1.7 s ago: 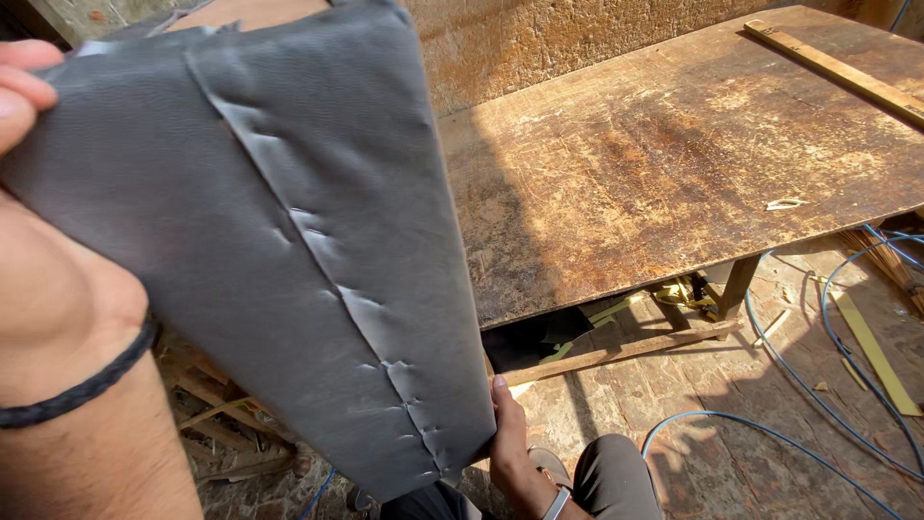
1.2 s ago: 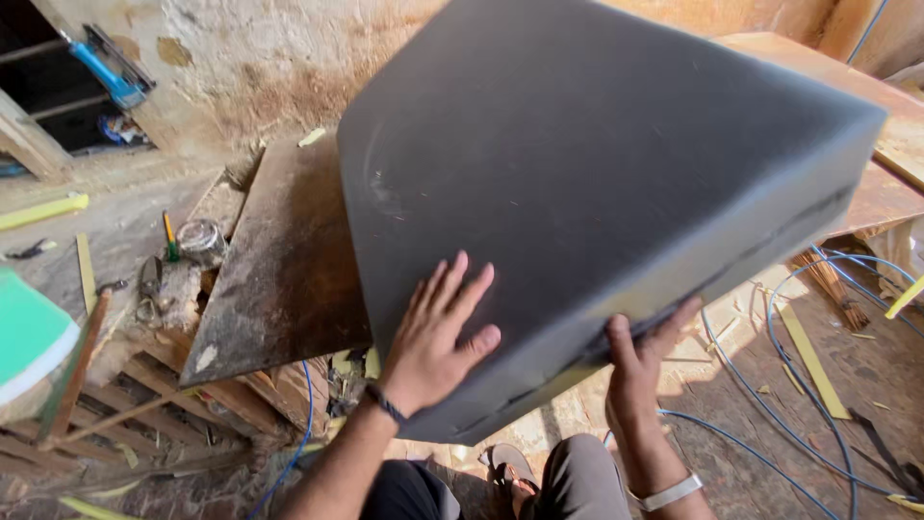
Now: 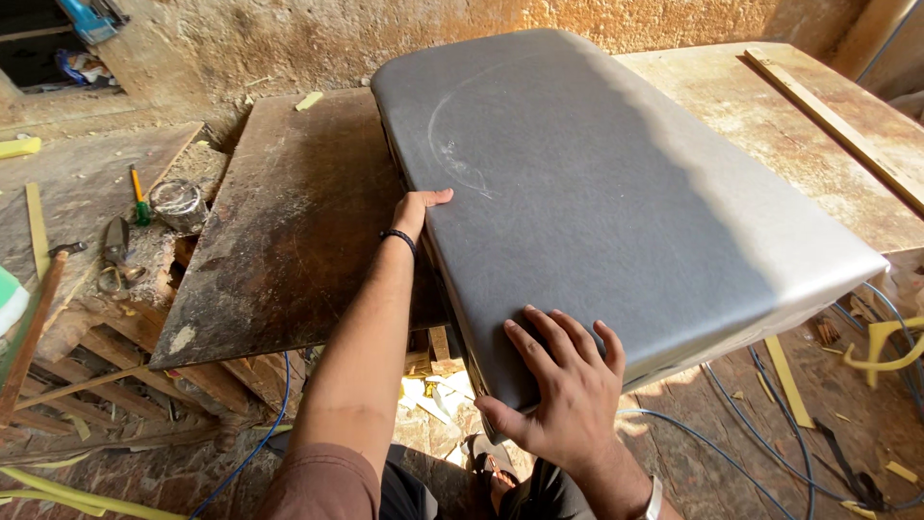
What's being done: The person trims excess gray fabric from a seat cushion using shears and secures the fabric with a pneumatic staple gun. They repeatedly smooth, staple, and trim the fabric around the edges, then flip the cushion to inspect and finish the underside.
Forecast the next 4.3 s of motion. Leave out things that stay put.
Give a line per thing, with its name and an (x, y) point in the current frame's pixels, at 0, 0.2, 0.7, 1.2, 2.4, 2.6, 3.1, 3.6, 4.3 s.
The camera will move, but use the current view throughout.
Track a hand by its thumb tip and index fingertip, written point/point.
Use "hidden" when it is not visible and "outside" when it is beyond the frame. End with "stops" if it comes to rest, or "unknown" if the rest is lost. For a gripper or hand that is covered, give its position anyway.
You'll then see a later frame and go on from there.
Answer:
gray upholstered seat cushion: (599, 209) (599, 214) (571, 236) (557, 223) (521, 231) (501, 238) stops
left hand: (467, 176)/(462, 189) (466, 176)/(466, 188) (505, 270)/(485, 304) (606, 405)/(602, 360) (417, 369)/(428, 314) (439, 396)/(450, 319) (333, 178)/(309, 150) (408, 121)/(380, 101) (508, 353)/(512, 274)
right hand: (476, 393)/(511, 321) (482, 391)/(503, 338) (750, 429)/(743, 361) (885, 290)/(902, 263) (602, 327)/(606, 261) (528, 321)/(528, 261) (541, 297)/(547, 286) (562, 304)/(572, 298) (545, 269)/(555, 278)

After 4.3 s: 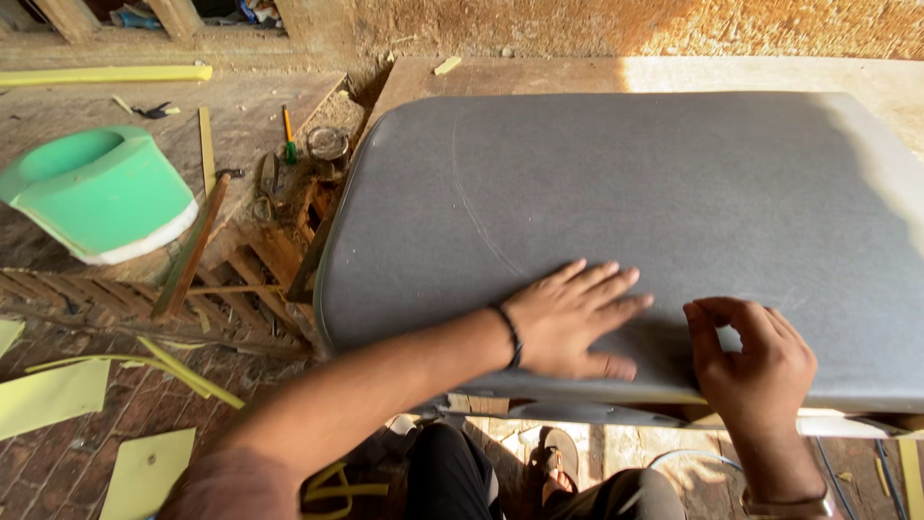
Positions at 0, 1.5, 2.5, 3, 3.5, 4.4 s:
left hand: (631, 380)/(648, 296) (589, 426)/(598, 417) (585, 428)/(590, 429) (584, 439)/(592, 428) (586, 429)/(595, 430) (658, 377)/(663, 386)
right hand: (694, 302)/(704, 315) (679, 406)/(687, 405) (766, 344)/(765, 321) (610, 401)/(612, 389) (616, 489)/(620, 464) (814, 406)/(791, 391)

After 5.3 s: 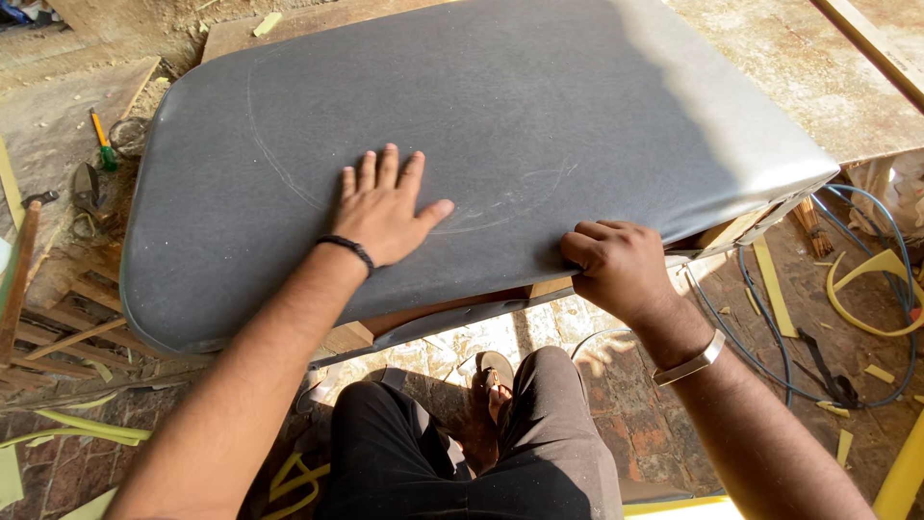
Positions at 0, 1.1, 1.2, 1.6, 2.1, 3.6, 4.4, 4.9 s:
blue pneumatic staple gun: hidden outside outside outside (629, 328) (673, 294) (634, 326) (553, 365)
left hand: (459, 195)/(428, 136) (597, 263)/(636, 200) (595, 264)/(633, 199) (591, 268)/(634, 200) (555, 267)/(623, 206) (652, 226)/(703, 177) (523, 272)/(558, 204) (441, 284)/(454, 229)
right hand: (595, 251)/(590, 262) outside outside outside (606, 354)/(617, 346) (703, 293)/(686, 270) (642, 320)/(612, 306) (574, 361)/(542, 332)

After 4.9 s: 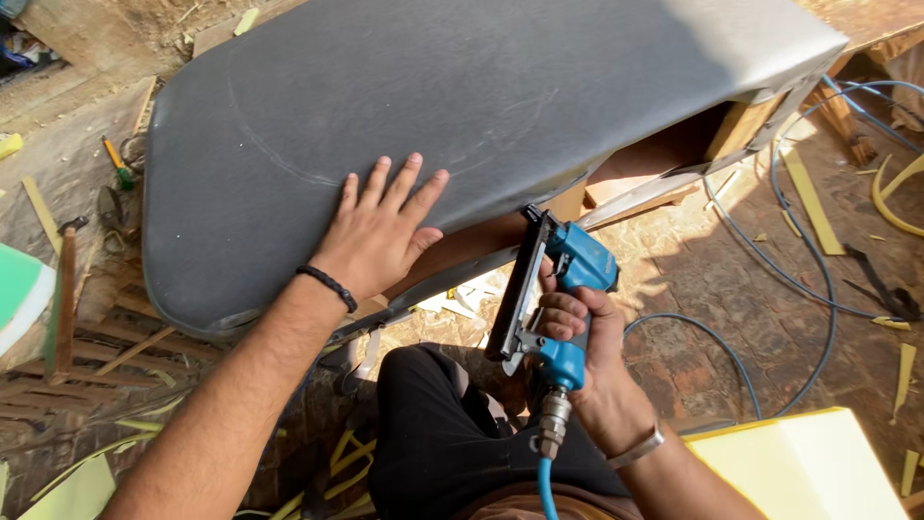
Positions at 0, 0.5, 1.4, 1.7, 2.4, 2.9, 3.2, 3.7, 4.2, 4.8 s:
blue pneumatic staple gun: (560, 296) (498, 291) (415, 328) (429, 309) (564, 256) (564, 257) (619, 319) outside hidden hidden
left hand: (435, 233)/(439, 174) (403, 222)/(454, 177) (314, 281)/(328, 208) (298, 267)/(310, 198) (401, 281)/(352, 230) (394, 284)/(351, 234) (394, 292)/(352, 238) (488, 348)/(458, 290) (481, 345)/(472, 253) (294, 181)/(286, 150)
right hand: (581, 288)/(545, 265) (519, 283)/(513, 291) (427, 314)/(402, 309) (426, 311)/(407, 306) (581, 299)/(553, 223) (589, 296)/(583, 247) (640, 373)/(638, 295) outside (511, 248)/(507, 214) (408, 213)/(395, 153)

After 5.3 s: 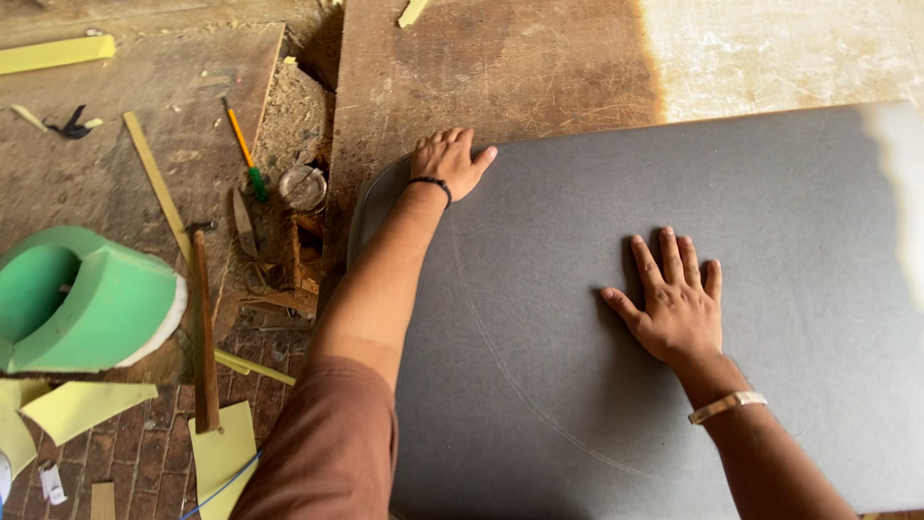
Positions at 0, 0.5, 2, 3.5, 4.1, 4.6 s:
left hand: (499, 147)/(473, 117) (640, 274)/(639, 208) (584, 421)/(589, 406) (457, 379)/(452, 362) (425, 334)/(417, 311) (424, 336)/(415, 314)
right hand: (604, 291)/(638, 237) (638, 223)/(646, 185) outside/(657, 475) (486, 397)/(472, 340) (429, 315)/(442, 255) (436, 250)/(446, 214)

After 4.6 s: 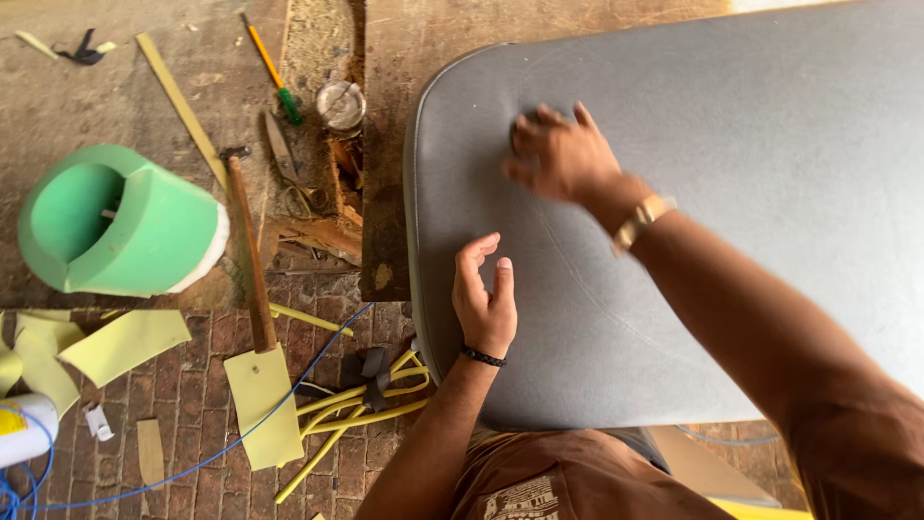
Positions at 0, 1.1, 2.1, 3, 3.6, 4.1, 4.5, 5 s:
gray upholstered seat cushion: (707, 217) (707, 217) (707, 217) (707, 217) (707, 217) (707, 217) (707, 217) (637, 200)
left hand: (504, 258)/(493, 237) (535, 269)/(524, 244) (733, 284)/(708, 245) (627, 302)/(590, 266) (589, 288)/(546, 251) (556, 233)/(513, 201) (529, 273)/(495, 252) (523, 343)/(462, 357)
right hand: (508, 170)/(515, 131) (807, 371)/(858, 327) (904, 290)/(911, 215) outside (731, 109)/(732, 59) (627, 44)/outside (595, 4)/outside (606, 2)/outside

